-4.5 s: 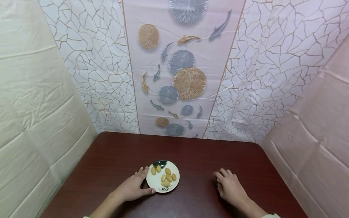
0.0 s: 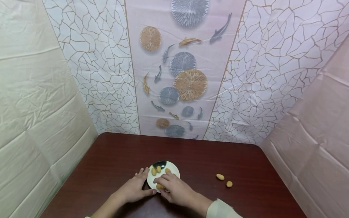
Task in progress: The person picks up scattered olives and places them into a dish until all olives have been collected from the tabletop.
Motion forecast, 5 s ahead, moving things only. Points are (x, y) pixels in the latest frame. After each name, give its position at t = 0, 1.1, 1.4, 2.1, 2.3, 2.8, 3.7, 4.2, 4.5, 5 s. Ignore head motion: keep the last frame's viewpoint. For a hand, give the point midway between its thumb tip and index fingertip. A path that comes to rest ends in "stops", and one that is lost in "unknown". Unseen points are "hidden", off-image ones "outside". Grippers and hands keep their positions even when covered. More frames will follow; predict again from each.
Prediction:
yellow olive: (220, 177) (220, 177) (220, 177) (220, 177) (220, 177) (219, 177) (217, 178) (211, 178) (206, 176) (195, 175)
right hand: (160, 186) (164, 188) (171, 187) (195, 182) (201, 181) (211, 177) (218, 177) (212, 176) (207, 174) (195, 173)

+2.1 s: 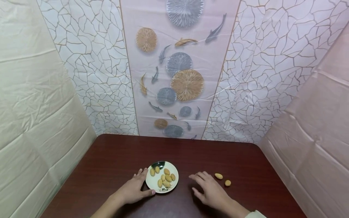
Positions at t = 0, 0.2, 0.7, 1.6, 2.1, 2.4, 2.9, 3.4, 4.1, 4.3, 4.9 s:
yellow olive: (219, 176) (219, 176) (217, 177) (215, 177) (209, 177) (205, 175) (193, 174) (182, 175) (167, 179) (164, 181) (157, 184)
right hand: (193, 182) (199, 181) (210, 176) (216, 176) (210, 175) (205, 174) (193, 173) (182, 174) (167, 178) (164, 180) (157, 183)

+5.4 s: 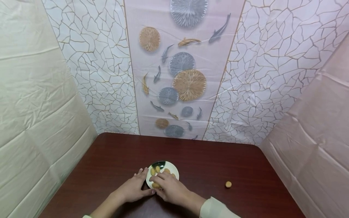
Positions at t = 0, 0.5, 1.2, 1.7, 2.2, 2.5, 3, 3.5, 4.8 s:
yellow olive: (228, 185) (228, 185) (228, 185) (228, 185) (228, 185) (228, 185) hidden hidden (204, 180)
right hand: (155, 184) (157, 184) (178, 184) (193, 187) (205, 189) (210, 188) (223, 184) (225, 183) (203, 178)

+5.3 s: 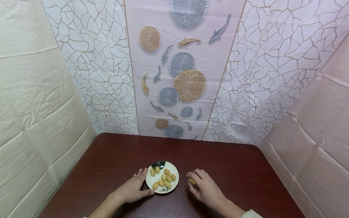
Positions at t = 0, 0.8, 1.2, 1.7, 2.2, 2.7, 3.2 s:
yellow olive: (192, 181) (180, 178) (170, 177) (163, 176) (158, 176) (155, 177) (154, 179)
right hand: (191, 179) (179, 176) (170, 175) (163, 174) (157, 173) (155, 174) (155, 175)

